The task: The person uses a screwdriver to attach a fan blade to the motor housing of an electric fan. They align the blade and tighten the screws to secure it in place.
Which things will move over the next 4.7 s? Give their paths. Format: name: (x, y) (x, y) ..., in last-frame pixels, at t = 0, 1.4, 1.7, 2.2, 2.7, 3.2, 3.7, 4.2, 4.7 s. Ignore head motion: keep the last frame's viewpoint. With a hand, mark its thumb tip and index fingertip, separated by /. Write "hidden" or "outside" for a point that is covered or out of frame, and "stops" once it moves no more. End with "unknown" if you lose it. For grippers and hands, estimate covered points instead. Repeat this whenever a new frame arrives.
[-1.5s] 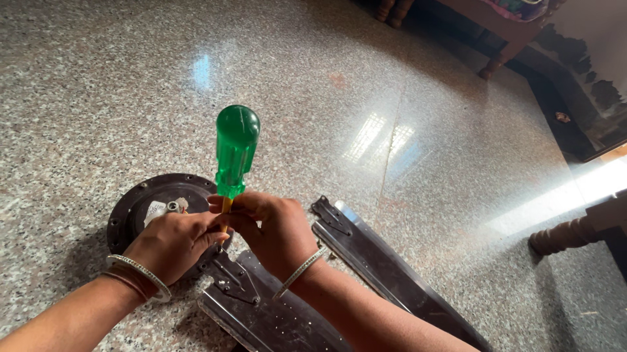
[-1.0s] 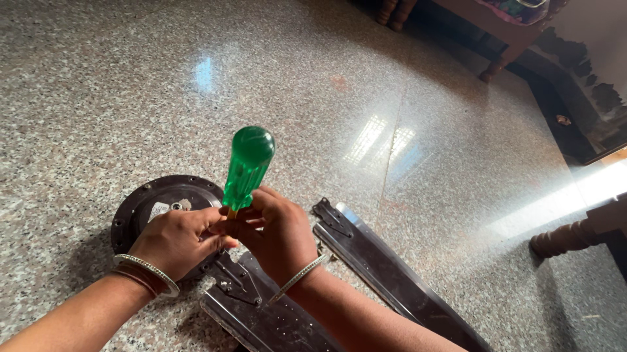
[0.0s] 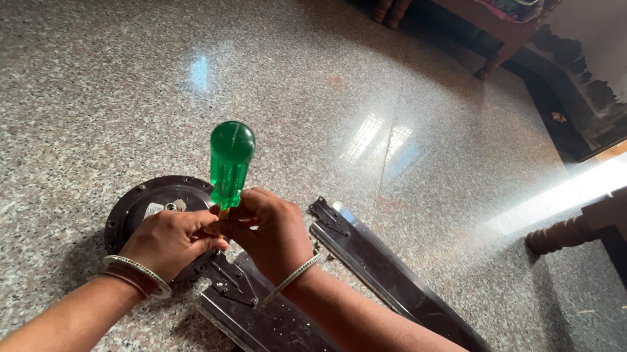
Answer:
green-handled screwdriver: (226, 192) (214, 183) (216, 180) (218, 191) (221, 184) (221, 178) stops
left hand: (227, 245)/(225, 229) (230, 236)/(219, 209) (219, 233)/(225, 217) (223, 237)/(224, 215) (225, 235)/(223, 216) (223, 231)/(232, 217) (219, 232)/(233, 213) (220, 232)/(230, 211) (219, 230)/(225, 214)
right hand: (213, 226)/(223, 214) (214, 221)/(221, 205) (218, 217)/(229, 202) (213, 225)/(217, 204) (214, 221)/(223, 196) (219, 218)/(229, 193) stops

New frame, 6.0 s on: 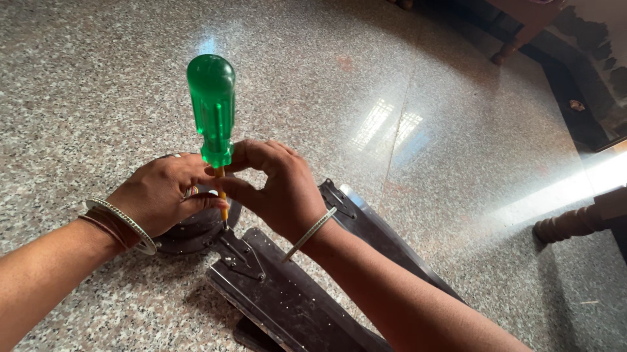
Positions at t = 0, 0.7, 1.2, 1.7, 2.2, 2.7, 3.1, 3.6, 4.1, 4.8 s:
left hand: (229, 208)/(233, 185) (226, 207)/(229, 186) (219, 213)/(223, 186) (222, 209)/(228, 186) (223, 208)/(226, 185) (223, 206)/(224, 188) (224, 208)/(225, 181) (225, 212)/(222, 183) (226, 212)/(219, 183) (227, 212)/(224, 182)

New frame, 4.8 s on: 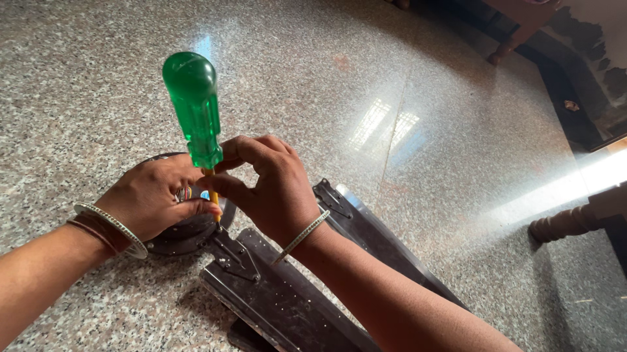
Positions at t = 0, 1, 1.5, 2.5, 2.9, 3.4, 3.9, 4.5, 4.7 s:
green-handled screwdriver: (205, 147) (189, 130) (192, 130) (155, 110) (140, 114) (136, 116) (140, 118) stops
left hand: (223, 212)/(220, 181) (217, 198)/(226, 187) (219, 200)/(225, 188) (211, 189)/(215, 181) (195, 189)/(200, 180) (193, 190)/(198, 182) (194, 191)/(199, 183) (199, 189)/(203, 181) (205, 191)/(210, 180)
right hand: (205, 186)/(218, 168) (237, 183)/(228, 178) (251, 251)/(225, 230) (234, 242)/(229, 227) (228, 238)/(229, 229) (229, 229)/(234, 223) (230, 223)/(237, 219) (296, 205)/(293, 209) (318, 219)/(315, 224)

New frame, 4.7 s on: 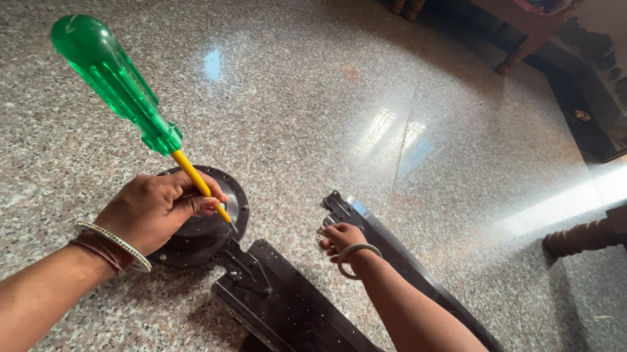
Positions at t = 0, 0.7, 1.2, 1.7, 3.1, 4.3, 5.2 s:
green-handled screwdriver: (156, 130) (172, 145) (175, 145) (174, 142) (211, 131) (205, 102) (271, 103)
dark speckled fan blade: (294, 312) (294, 312) (294, 312) (302, 315) (324, 327) (302, 299) (302, 299)
left hand: (215, 204)/(219, 193) (231, 211)/(235, 199) (230, 213)/(234, 202) (231, 211)/(235, 200) (247, 205)/(251, 198) (242, 178)/(241, 169) (193, 206)/(193, 180)
right hand: (324, 230)/(321, 234) (339, 249)/(341, 250) (312, 253)/(315, 255) (297, 270)/(295, 270) (322, 279)/(333, 282) (235, 207)/(241, 189) (241, 183)/(245, 169)

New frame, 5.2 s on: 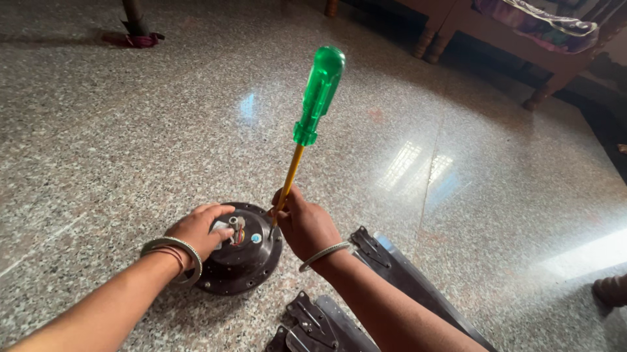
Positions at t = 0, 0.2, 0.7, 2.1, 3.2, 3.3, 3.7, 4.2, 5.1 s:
green-handled screwdriver: (305, 137) (305, 135) (329, 140) (316, 166) (314, 171) (321, 167) (307, 168) (311, 173) (311, 176)
left hand: (232, 232)/(233, 207) (239, 242)/(238, 202) (240, 241)/(243, 230) (238, 245)/(244, 233) (246, 264)/(233, 225) (246, 263)/(232, 226) (243, 272)/(232, 226) stops
right hand: (277, 211)/(280, 198) (279, 208)/(282, 197) (291, 210)/(299, 201) (285, 227)/(295, 218) (280, 238)/(289, 233) (283, 225)/(287, 219) (322, 151)/(306, 149) (338, 135)/(312, 148) (342, 139)/(311, 151)

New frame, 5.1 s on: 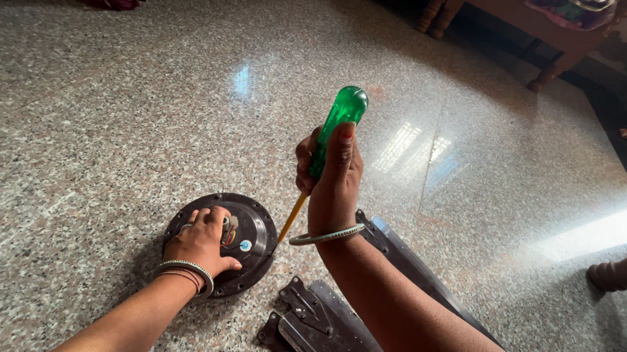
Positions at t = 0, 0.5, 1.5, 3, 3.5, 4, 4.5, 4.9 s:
green-handled screwdriver: (315, 170) (318, 167) (314, 179) (329, 172) (317, 192) (314, 173) (330, 165) (326, 172)
right hand: (352, 132)/(316, 143) (355, 130)/(315, 145) (352, 148)/(311, 159) (342, 104)/(340, 123) (313, 121)/(325, 158) (315, 104)/(316, 150) (379, 80)/(346, 128) (367, 92)/(339, 131)

